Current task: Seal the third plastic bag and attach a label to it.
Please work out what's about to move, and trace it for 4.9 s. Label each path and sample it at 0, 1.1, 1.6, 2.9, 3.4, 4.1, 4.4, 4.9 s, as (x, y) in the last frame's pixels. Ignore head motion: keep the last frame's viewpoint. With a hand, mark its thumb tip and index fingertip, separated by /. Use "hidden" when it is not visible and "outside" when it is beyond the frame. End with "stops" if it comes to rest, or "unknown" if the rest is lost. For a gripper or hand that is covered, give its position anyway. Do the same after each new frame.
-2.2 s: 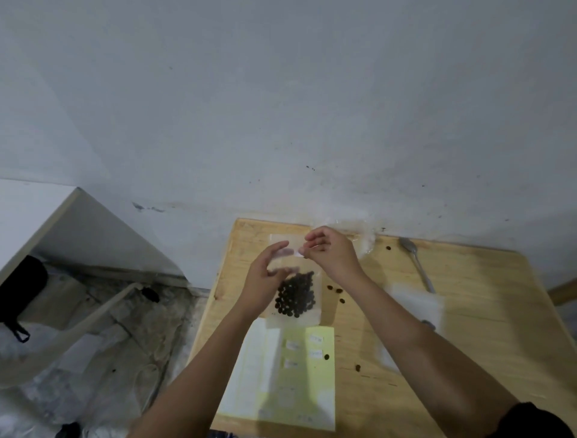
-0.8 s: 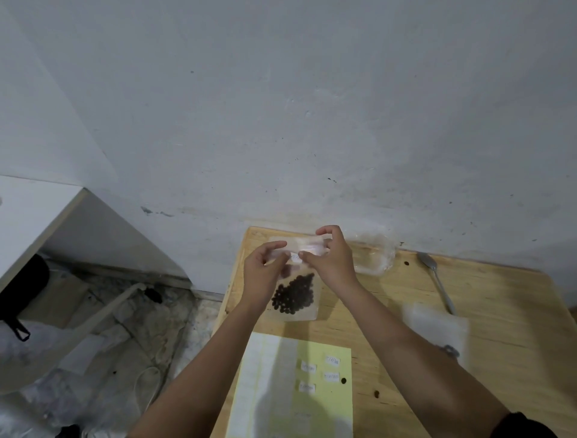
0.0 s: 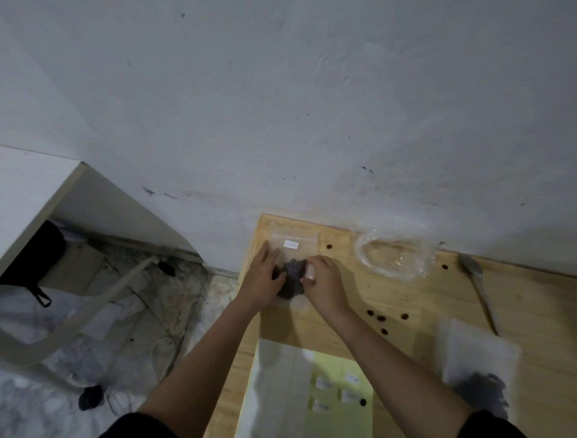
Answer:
clear zip bag of black granules: (480, 375) (493, 394) (395, 360) (366, 333) (378, 336) (367, 319) (349, 306) (298, 267)
small white label sticker: (352, 378) (352, 378) hidden (393, 295) (375, 289) (362, 278) (349, 268) (296, 236)
left hand: (283, 270)/(275, 246) (471, 376)/(460, 333) (383, 323)/(384, 311) (366, 304)/(366, 284) (376, 307)/(377, 279) (363, 283)/(364, 270) (340, 267)/(345, 251) (287, 248)/(274, 229)
right hand: (304, 277)/(305, 259) (513, 379)/(523, 373) (417, 331)/(420, 327) (395, 298)/(398, 292) (380, 287)/(384, 285) (366, 276)/(397, 261) (360, 266)/(378, 250) (308, 259)/(322, 249)

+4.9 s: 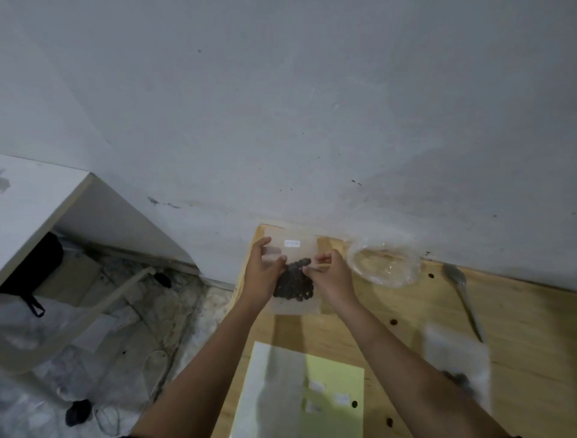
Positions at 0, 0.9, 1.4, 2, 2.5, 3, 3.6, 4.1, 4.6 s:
clear zip bag of black granules: (458, 366) (458, 366) (458, 366) (460, 386) (377, 347) (294, 353) (332, 333) (344, 325) (342, 317)
small white label sticker: (343, 399) (343, 399) (343, 399) (343, 399) (343, 399) (339, 397) (360, 303) (348, 285) (343, 282)
left hand: (284, 254)/(272, 237) (285, 255)/(273, 236) (434, 348)/(433, 328) (438, 367)/(438, 343) (371, 325)/(371, 312) (278, 334)/(276, 320) (323, 319)/(326, 296) (336, 306)/(343, 281) (337, 298)/(342, 272)
right hand: (303, 264)/(317, 256) (305, 274)/(312, 256) (469, 359)/(481, 347) (478, 386)/(488, 372) (404, 343)/(407, 335) (343, 397)/(348, 393) (367, 305)/(370, 305) (351, 286)/(356, 287) (345, 281)/(349, 282)

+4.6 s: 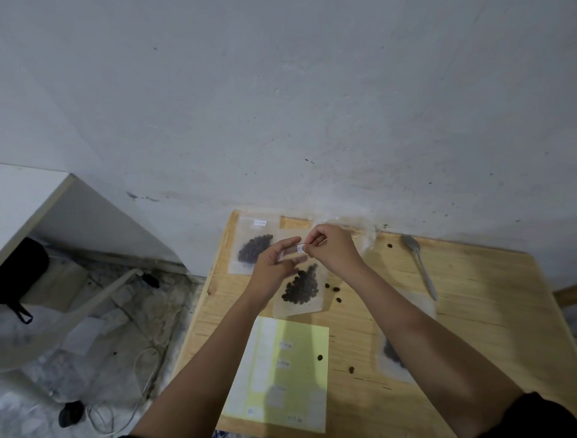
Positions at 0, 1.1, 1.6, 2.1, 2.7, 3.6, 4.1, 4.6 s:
clear zip bag of black granules: (300, 276) (270, 249) (258, 242) stops
clear zip bag of black granules: (404, 336) (404, 336) (404, 336) (404, 336) (405, 338) (249, 299) (244, 287) (290, 275)
small white label sticker: (302, 248) (274, 224) (260, 220) stops
small white label sticker: (286, 345) (286, 345) (286, 345) (286, 345) (286, 345) (286, 345) (285, 343) (310, 247)
left hand: (295, 262)/(300, 239) (262, 218)/(246, 206) (249, 244)/(238, 230) (346, 252)/(346, 239) (395, 335)/(395, 306) (237, 288)/(233, 277) (232, 282)/(228, 270) (286, 259)/(286, 241)
right hand: (303, 247)/(306, 247) (286, 232)/(292, 229) (264, 247)/(270, 228) (381, 248)/(385, 238) (427, 344)/(435, 327) (301, 341)/(303, 335) (292, 338)/(289, 345) (307, 246)/(308, 244)

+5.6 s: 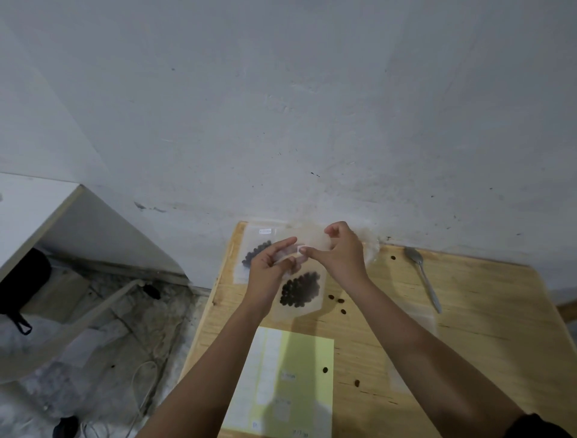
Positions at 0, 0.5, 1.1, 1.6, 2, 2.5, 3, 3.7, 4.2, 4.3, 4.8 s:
clear zip bag of black granules: (301, 276) (289, 257) (265, 252) stops
clear zip bag of black granules: (415, 343) (415, 343) (415, 343) (415, 343) (408, 350) (404, 354) (333, 317) (242, 327) (253, 324) (259, 315) (319, 279)
small white label sticker: (302, 249) (291, 229) (267, 234) stops
small white label sticker: (288, 376) (288, 376) (288, 376) (288, 376) (288, 376) (288, 376) (288, 376) (286, 372) (300, 354) (313, 330) (327, 243)
left hand: (294, 259)/(297, 240) (281, 249)/(263, 222) (260, 254)/(248, 247) (310, 236)/(305, 225) (403, 337)/(391, 307) (399, 346)/(398, 324) (330, 305)/(335, 289) (231, 319)/(232, 300) (240, 316)/(241, 296) (249, 307)/(251, 288) (309, 265)/(315, 240)
right hand: (301, 246)/(323, 233) (304, 225)/(313, 219) (265, 260)/(276, 242) (333, 243)/(336, 232) (428, 341)/(441, 328) (424, 358)/(433, 345) (370, 334)/(369, 330) (291, 376)/(287, 368) (307, 354)/(298, 355) (313, 328)/(313, 328) (326, 243)/(328, 239)

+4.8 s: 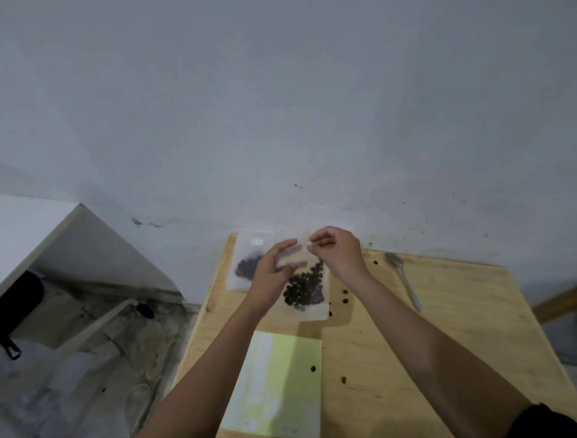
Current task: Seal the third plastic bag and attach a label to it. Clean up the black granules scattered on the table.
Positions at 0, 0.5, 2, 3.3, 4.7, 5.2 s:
clear zip bag of black granules: (304, 278) (310, 268) (263, 253) (256, 259) stops
small white label sticker: (309, 245) (309, 234) (265, 233) (259, 241) stops
left hand: (293, 265)/(298, 242) (300, 256)/(308, 231) (246, 246)/(242, 232) (293, 328)/(289, 305) (300, 331)/(293, 310) (298, 334)/(291, 315)
right hand: (308, 244)/(310, 241) (310, 236)/(313, 232) (267, 259)/(278, 245) (326, 315)/(327, 311) (334, 324)/(332, 324) (311, 371)/(313, 359)

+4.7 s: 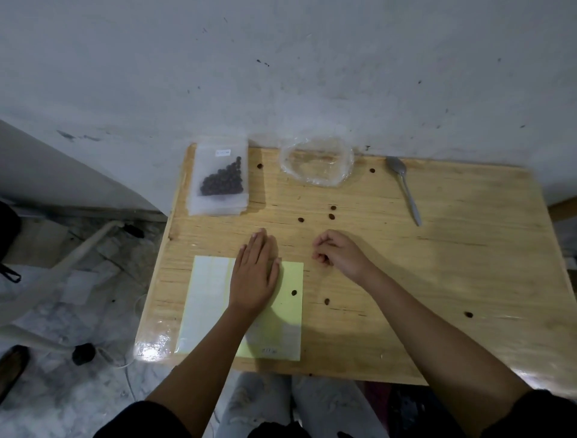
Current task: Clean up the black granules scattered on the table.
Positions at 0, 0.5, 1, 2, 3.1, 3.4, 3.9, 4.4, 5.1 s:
left hand: (277, 258)/(270, 234) (275, 260)/(269, 238) (275, 261)/(269, 238) (299, 269)/(298, 247) (336, 272)/(334, 246) (336, 271)/(335, 246) (309, 279)/(302, 249) (284, 246)/(267, 225) (283, 239)/(266, 217)
right hand: (317, 248)/(314, 248) (290, 297)/(293, 285) (309, 276)/(309, 286) (331, 301)/(331, 303) (475, 314)/(474, 316) (475, 305)/(468, 307) (349, 220)/(348, 225) (327, 214)/(331, 214) (325, 222)/(328, 226)

